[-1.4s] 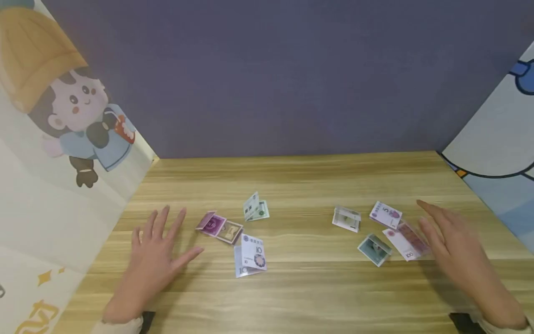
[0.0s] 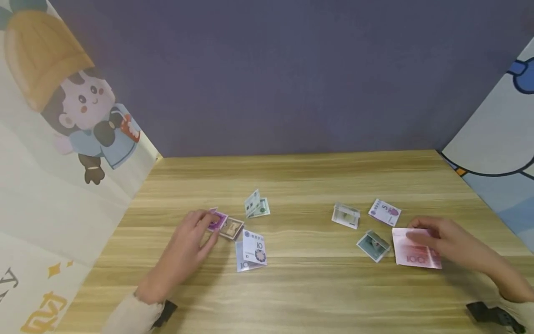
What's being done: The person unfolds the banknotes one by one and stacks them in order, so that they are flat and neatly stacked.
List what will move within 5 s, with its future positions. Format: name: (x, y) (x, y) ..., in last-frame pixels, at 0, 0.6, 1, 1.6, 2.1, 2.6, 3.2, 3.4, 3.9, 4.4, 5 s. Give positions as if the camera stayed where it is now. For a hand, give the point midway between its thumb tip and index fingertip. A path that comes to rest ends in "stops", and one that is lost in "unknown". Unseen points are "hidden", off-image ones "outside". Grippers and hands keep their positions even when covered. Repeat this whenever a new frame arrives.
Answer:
pink 100 banknote: (416, 248) (361, 236) (328, 237) (306, 234) (304, 235) (305, 221) (302, 223) (303, 224) (302, 223) (307, 234) (315, 253)
left hand: (221, 227) (286, 232) (308, 220) (296, 227) (295, 226) (291, 219) (288, 227) (289, 227) (287, 218) (282, 228) (280, 248)
right hand: (413, 237) (357, 227) (322, 229) (313, 226) (313, 211) (307, 202) (309, 206) (306, 211) (304, 210) (331, 228) (349, 245)

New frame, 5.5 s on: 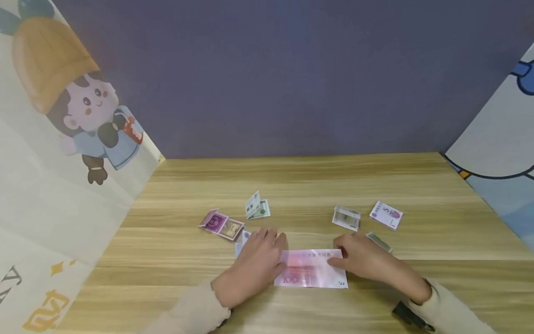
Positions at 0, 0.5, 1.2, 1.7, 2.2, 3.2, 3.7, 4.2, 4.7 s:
pale blue 10 banknote: (242, 242) (242, 242) (242, 242) (242, 242) (242, 242) (239, 266) (239, 272) (236, 256) (247, 253)
left hand: (287, 256) (307, 290) (308, 292) (302, 282) (274, 247) (244, 261) (248, 265) (246, 246) (252, 245)
right hand: (338, 263) (326, 263) (322, 271) (321, 262) (307, 259) (257, 262) (258, 263) (257, 256) (273, 255)

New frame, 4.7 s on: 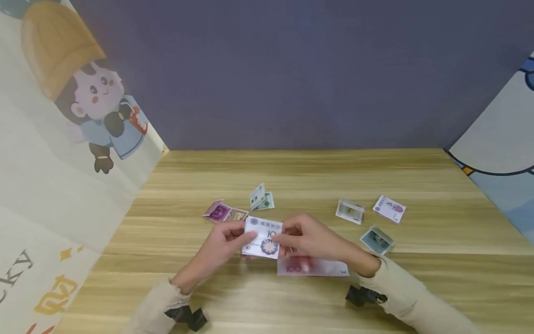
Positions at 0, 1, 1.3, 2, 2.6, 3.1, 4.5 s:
pale blue 10 banknote: (263, 238) (312, 228) (310, 230) (306, 223) (314, 219) (321, 240) (312, 261)
left hand: (258, 236) (302, 232) (303, 231) (299, 223) (292, 221) (289, 245) (282, 269)
right hand: (278, 246) (309, 208) (308, 209) (309, 212) (327, 206) (335, 231) (322, 252)

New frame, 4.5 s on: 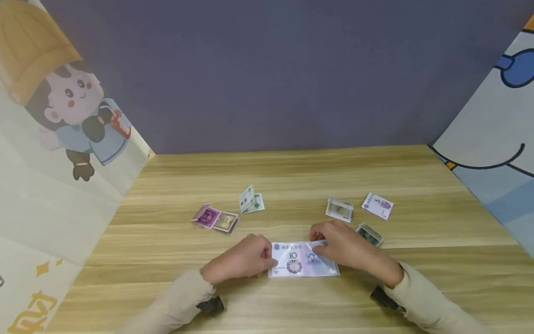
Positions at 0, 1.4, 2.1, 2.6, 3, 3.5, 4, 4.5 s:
left hand: (274, 269) (277, 266) (277, 267) (267, 249) (247, 237) (209, 219) (239, 223) (289, 218)
right hand: (315, 249) (303, 261) (302, 253) (302, 246) (285, 243) (270, 220) (353, 185) (378, 195)

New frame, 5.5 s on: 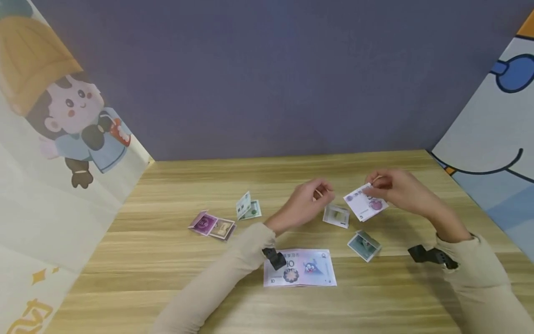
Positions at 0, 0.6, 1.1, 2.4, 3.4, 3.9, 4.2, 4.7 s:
lilac 5 banknote: (365, 201) (325, 207) (299, 235) (297, 244) (297, 252) (297, 267) stops
left hand: (337, 195) (316, 202) (293, 226) (285, 247) (276, 244) (276, 260) stops
right hand: (369, 192) (333, 188) (297, 215) (293, 225) (314, 241) (315, 258) (314, 261) (307, 267)

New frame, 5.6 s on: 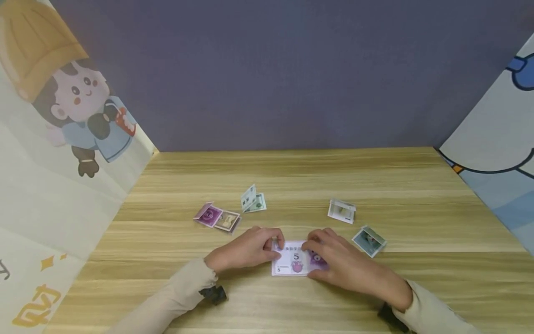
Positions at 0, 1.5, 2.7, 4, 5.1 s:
small pale green banknote: (252, 199) (252, 199) (252, 199) (252, 207) (295, 228)
left hand: (283, 256) (272, 245) (238, 193) (249, 206) (283, 231)
right hand: (307, 266) (309, 244) (260, 188) (266, 206) (300, 217)

